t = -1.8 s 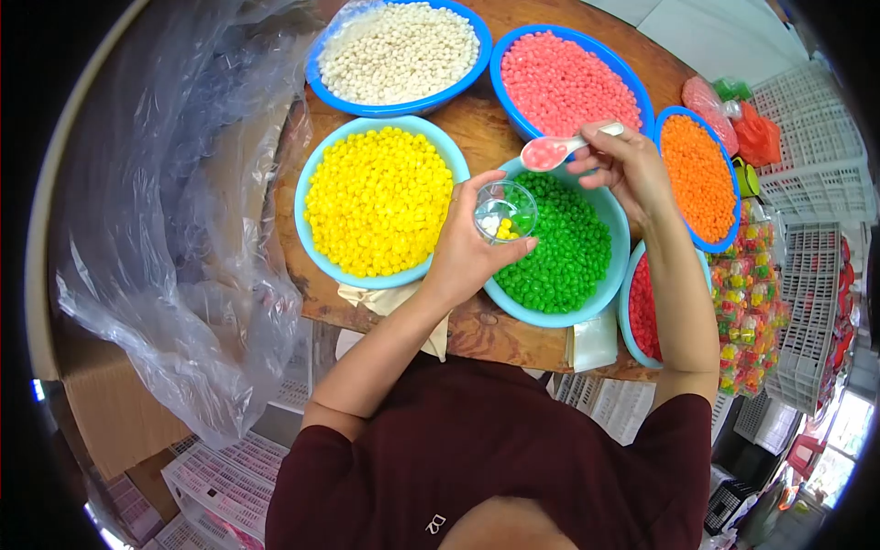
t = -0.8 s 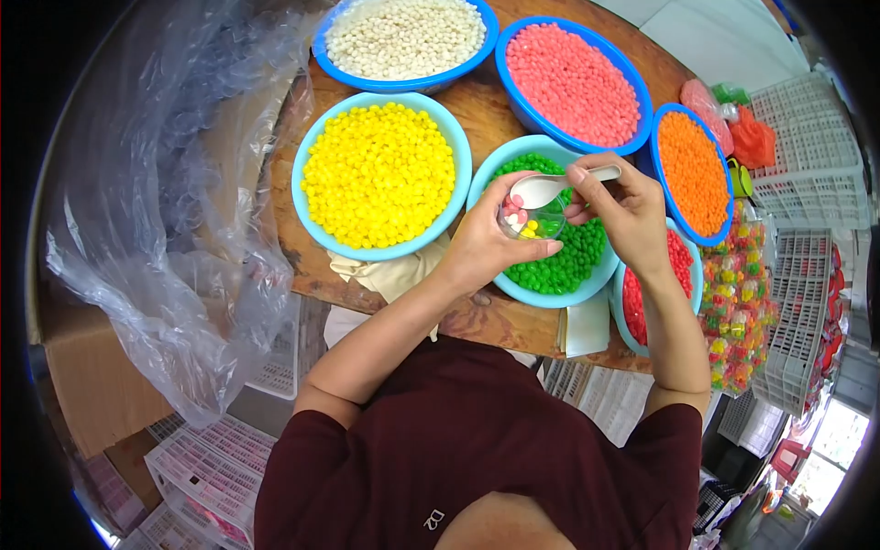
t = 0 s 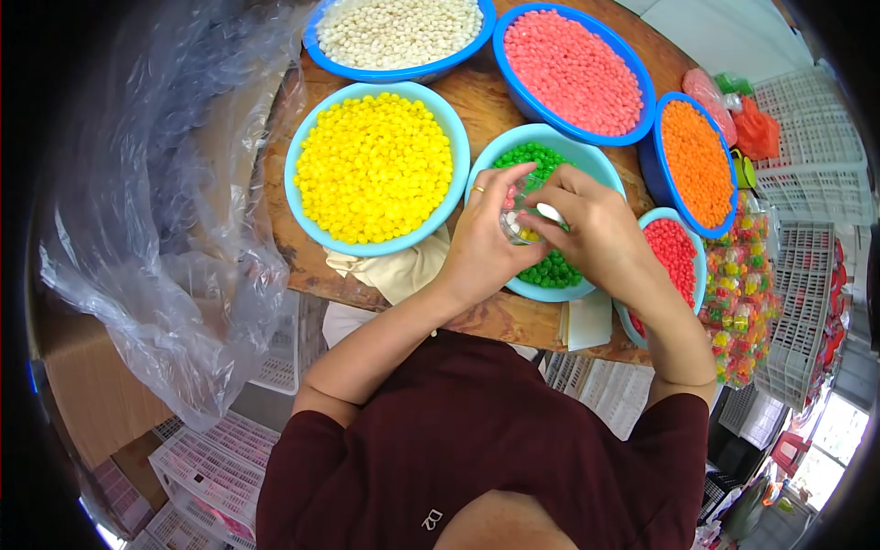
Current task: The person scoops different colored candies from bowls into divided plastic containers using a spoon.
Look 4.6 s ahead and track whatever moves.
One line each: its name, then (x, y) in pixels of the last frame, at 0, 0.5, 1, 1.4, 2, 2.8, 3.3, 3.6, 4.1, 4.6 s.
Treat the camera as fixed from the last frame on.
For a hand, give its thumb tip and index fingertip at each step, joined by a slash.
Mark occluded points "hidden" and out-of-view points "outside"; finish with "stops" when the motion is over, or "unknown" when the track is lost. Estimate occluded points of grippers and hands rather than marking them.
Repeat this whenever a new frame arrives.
white plastic spoon: (549, 212) (583, 161) (671, 176) (703, 184) (697, 172) (591, 205) (602, 205) (608, 215) (703, 173) (674, 268)
clear divided plastic container: (523, 217) (527, 213) (547, 223) (580, 228) (582, 236) (564, 229) (565, 230) (576, 240) (590, 251) (613, 281)
left hand: (545, 247)/(532, 168) (548, 248)/(531, 170) (569, 264)/(554, 191) (598, 268)/(586, 193) (595, 276)/(592, 202) (581, 267)/(567, 189) (586, 268)/(575, 190) (593, 277)/(590, 198) (597, 296)/(608, 210) (614, 323)/(627, 248)
right hand: (535, 225)/(535, 204) (564, 180)/(573, 163) (737, 132)/(731, 139) (711, 174)/(703, 175) (720, 176)/(711, 172) (617, 191)/(601, 190) (636, 190)/(618, 189) (637, 204)/(620, 200) (732, 181)/(719, 172) (692, 269)/(683, 264)

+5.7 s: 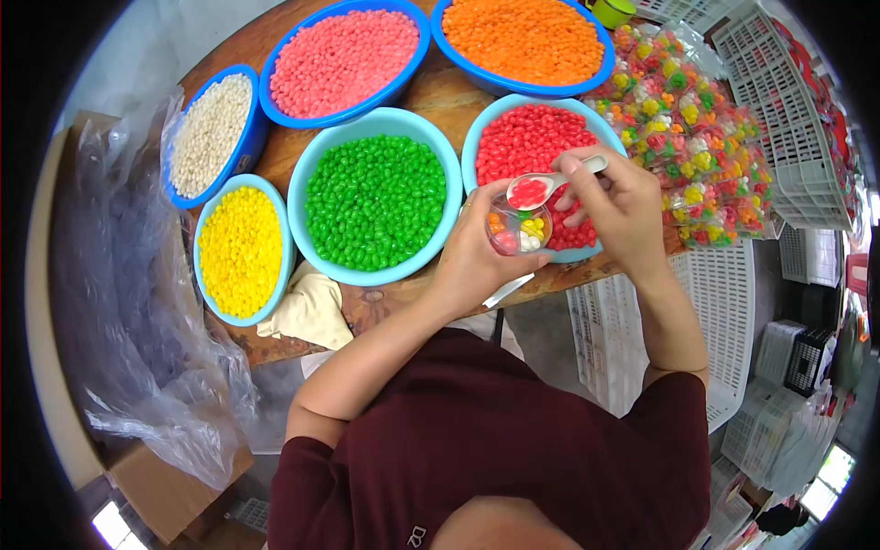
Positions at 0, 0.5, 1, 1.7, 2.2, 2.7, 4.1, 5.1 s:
white plastic spoon: (550, 183) (570, 168) (578, 169) (564, 169) (568, 164) (568, 164) (568, 164) (560, 164)
clear divided plastic container: (518, 225) (509, 231) (509, 230) (512, 239) (559, 282) (794, 142) hidden hidden
left hand: (542, 261)/(510, 184) (536, 269)/(512, 193) (535, 268)/(511, 191) (537, 296)/(510, 174) (565, 334)/(547, 173) (475, 269)/(476, 228) (400, 228)/(395, 214) (237, 278)/(227, 268)
right hand: (564, 167)/(559, 163) (582, 153)/(576, 155) (605, 146)/(588, 153) (583, 150)/(606, 132) (560, 322)/(542, 249) (779, 142)/(806, 130) (680, 61)/(693, 67) (582, 154)/(578, 143)

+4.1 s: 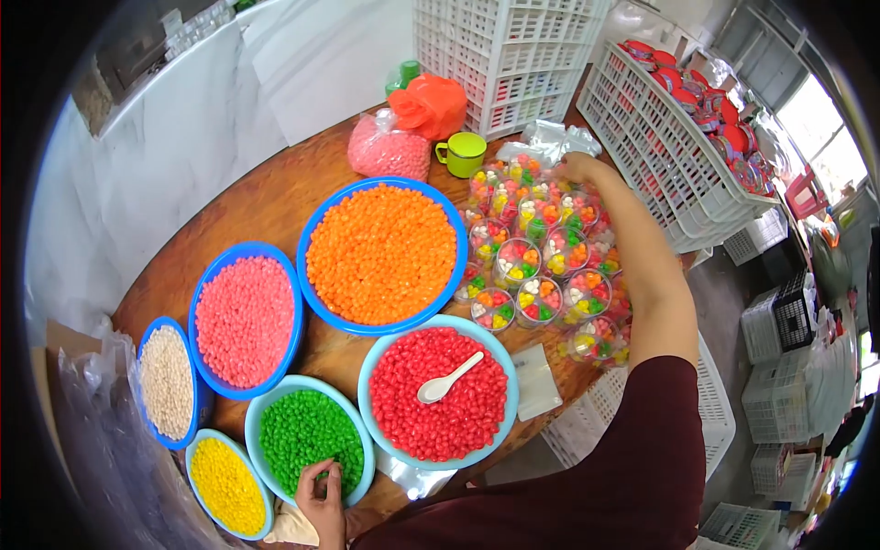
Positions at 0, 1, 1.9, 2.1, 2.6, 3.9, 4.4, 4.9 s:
white plastic spoon: (448, 379) (444, 378) (446, 382) (462, 374) (464, 386) (317, 475) (324, 472) (314, 452)
clear divided plastic container: hidden hidden (184, 526) (221, 523) (327, 514) (320, 489) (324, 491) (280, 519)
left hand: (335, 473)/(328, 464) (236, 514)/(226, 509) (165, 522)/(163, 515) (200, 523)/(202, 498) (351, 547)/(323, 476) (351, 507)/(303, 468) (353, 510)/(308, 469) (308, 531)/(267, 500)
right hand: (545, 175)/(562, 168) (459, 364)/(453, 354) (456, 371)/(461, 362) (464, 361)/(464, 369) (490, 369)/(488, 375) (321, 457)/(324, 457) (331, 455)/(331, 452) (311, 441)/(318, 439)

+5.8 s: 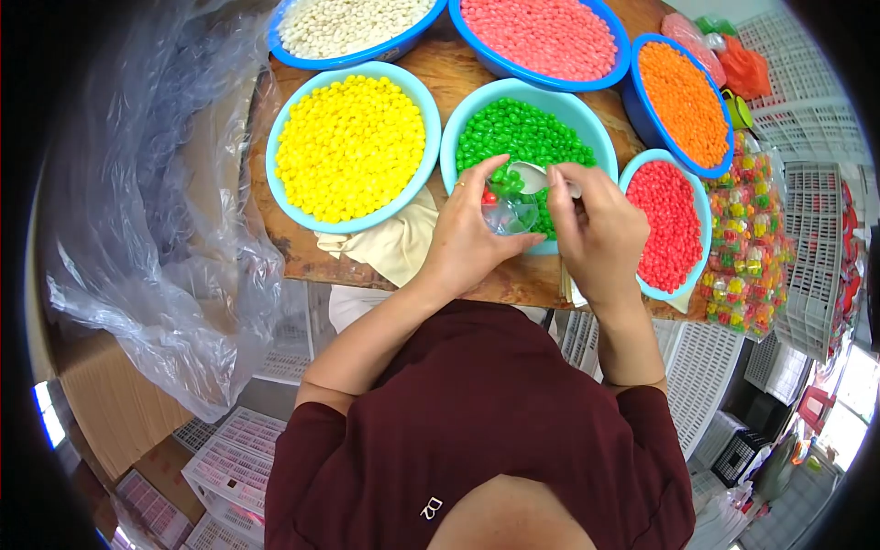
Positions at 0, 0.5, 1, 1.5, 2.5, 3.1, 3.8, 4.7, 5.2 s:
white plastic spoon: (540, 180) (418, 111) (365, 139) (341, 144) (336, 141) (378, 8) (370, 11) (335, 40) (540, 38)
clear divided plastic container: (509, 203) (438, 239) (344, 248) (331, 208) (335, 187) (310, 172) (307, 146) (329, 138) (365, 137)
left hand: (536, 240)/(504, 158) (466, 276)/(439, 188) (383, 270)/(334, 212) (371, 224)/(307, 175) (365, 198)/(312, 160) (350, 185)/(300, 145) (345, 154)/(298, 123) (364, 147)/(313, 115) (409, 153)/(358, 105)
right hand: (554, 181)/(559, 172) (438, 99)/(436, 102) (382, 106)/(384, 121) (354, 102)/(354, 118) (352, 102)/(351, 116) outside outside (361, 31)/(357, 19) (559, 22)/(555, 31)

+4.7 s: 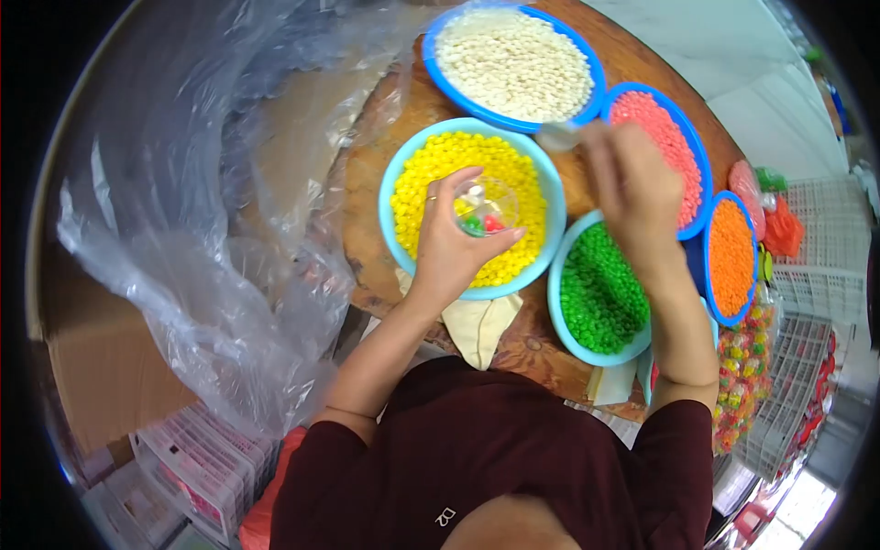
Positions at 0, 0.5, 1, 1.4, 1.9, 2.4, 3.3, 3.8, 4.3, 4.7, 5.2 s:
white plastic spoon: (564, 135) (649, 170) (660, 175) (597, 213) (696, 228) (718, 257) (685, 284) (643, 314) hidden hidden hidden
clear divided plastic container: (485, 208) (527, 230) (551, 244) (547, 252) (573, 274) (622, 315) (612, 317) (605, 312) (648, 417) (746, 376) hidden
left hand: (517, 235)/(476, 173) (559, 264)/(529, 194) (577, 281)/(551, 209) (574, 283)/(544, 210) (590, 313)/(580, 241) (630, 351)/(634, 286) (619, 349)/(620, 288) (616, 348)/(608, 278) (626, 462)/(681, 330) (650, 427)/(680, 370) (612, 375)/(636, 341)
right hand: (593, 147)/(595, 133) (670, 163)/(663, 169) (687, 173)/(680, 177) (630, 190)/(617, 200) (710, 247)/(711, 237) (732, 254)/(723, 258) (715, 276)/(702, 283) (652, 317)/(662, 317) (628, 449)/(654, 391) (732, 380)/(757, 369) (733, 373)/(748, 377)

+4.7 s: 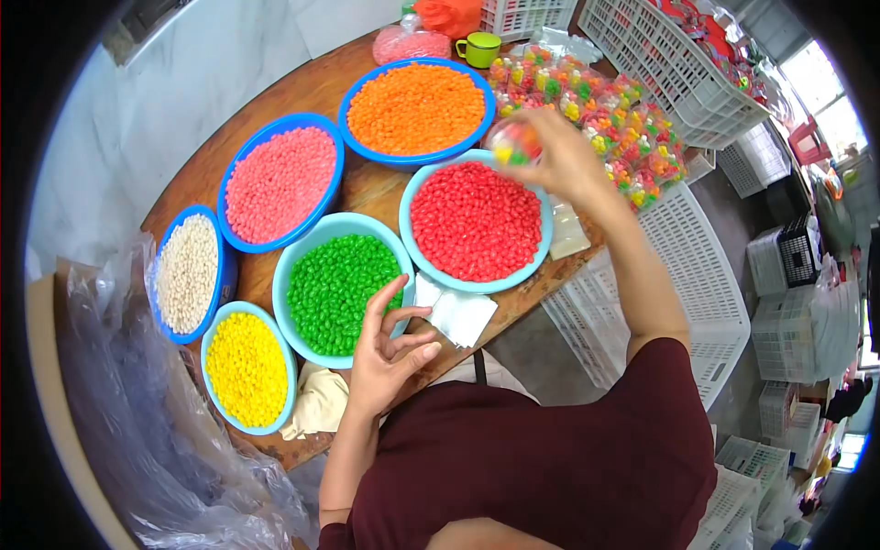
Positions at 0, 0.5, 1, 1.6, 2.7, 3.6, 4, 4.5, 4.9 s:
white plastic spoon: hidden hidden hidden (364, 255) (309, 306) (246, 344) (247, 363) (235, 362) (225, 404)
clear divided plastic container: hidden hidden hidden hidden (317, 347) (292, 410) (271, 428) (256, 429) (256, 416)
left hand: (439, 350)/(399, 279) (356, 364)/(330, 330) (174, 434)/(170, 437) (179, 426)/(164, 428) (348, 355)/(293, 332) (322, 415)/(273, 390) (293, 426)/(252, 410) (273, 425)/(237, 420) (278, 410)/(232, 409)
right hand: (507, 170)/(515, 120) (557, 137)/(578, 114) (494, 176)/(488, 175) (369, 253)/(369, 245) (301, 269)/(308, 283) (233, 332)/(242, 329) (230, 346)/(242, 352) (216, 338)/(227, 345) (204, 389)/(216, 388)

